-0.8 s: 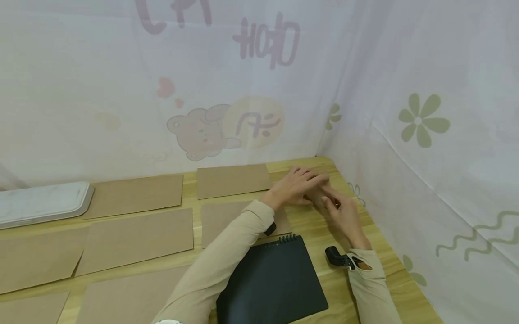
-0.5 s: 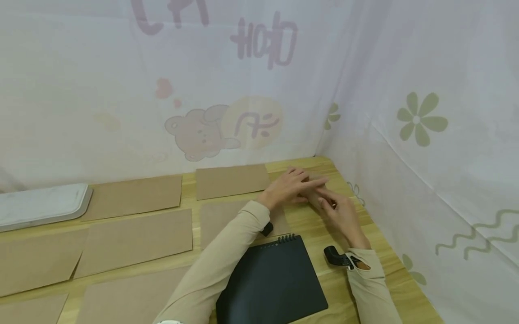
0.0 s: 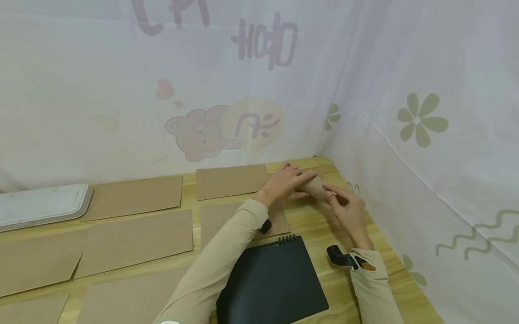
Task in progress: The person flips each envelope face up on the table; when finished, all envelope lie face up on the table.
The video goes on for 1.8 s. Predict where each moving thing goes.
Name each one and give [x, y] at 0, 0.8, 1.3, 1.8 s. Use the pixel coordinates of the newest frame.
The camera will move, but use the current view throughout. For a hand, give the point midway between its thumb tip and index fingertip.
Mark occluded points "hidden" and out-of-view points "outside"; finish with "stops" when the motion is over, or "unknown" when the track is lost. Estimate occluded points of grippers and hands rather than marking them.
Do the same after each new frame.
brown paper envelope: [316, 187] [315, 164] [314, 170] [310, 176]
left hand: [308, 185] [299, 149] [290, 154] [284, 162]

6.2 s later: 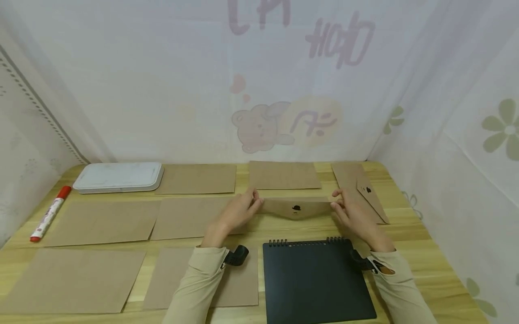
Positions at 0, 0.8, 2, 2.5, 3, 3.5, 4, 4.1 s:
left hand: [255, 202] [255, 194] [261, 206] [258, 218] [260, 203] [253, 178] [267, 179] [266, 181]
right hand: [328, 202] [327, 199] [316, 211] [311, 218] [315, 211] [316, 192] [300, 184] [300, 184]

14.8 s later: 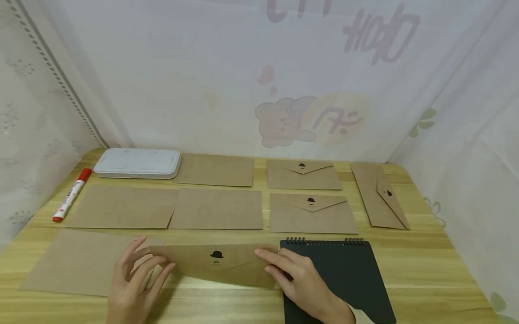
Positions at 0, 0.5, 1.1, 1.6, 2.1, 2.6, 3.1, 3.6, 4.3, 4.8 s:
brown paper envelope: [217, 265] [218, 270] [221, 274] stops
brown paper envelope: [217, 209] [217, 209] [217, 209] [217, 209] [217, 209] [217, 209] [220, 208] [220, 201] [217, 198] [216, 197]
left hand: [159, 268] [175, 270] [189, 281] [190, 279] [163, 231] [180, 223] [182, 217] [181, 207] [173, 189] [167, 181]
right hand: [256, 263] [248, 274] [248, 282] [247, 282] [257, 230] [244, 223] [248, 220] [251, 205] [251, 197] [254, 193]

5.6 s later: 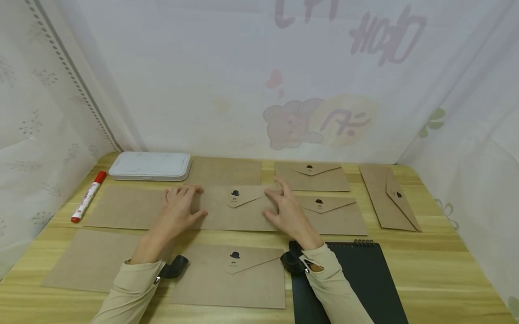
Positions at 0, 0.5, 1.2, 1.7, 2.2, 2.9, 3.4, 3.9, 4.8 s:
brown paper envelope: [225, 172] [225, 172] [225, 172] [225, 172] [227, 173] [227, 169] [227, 165] [229, 159] [232, 164]
left hand: [197, 202] [200, 209] [190, 195] [193, 181] [197, 182] [193, 165] [190, 162] [190, 153] [195, 157]
right hand: [258, 201] [255, 213] [259, 202] [243, 181] [246, 182] [252, 167] [252, 167] [255, 157] [254, 161]

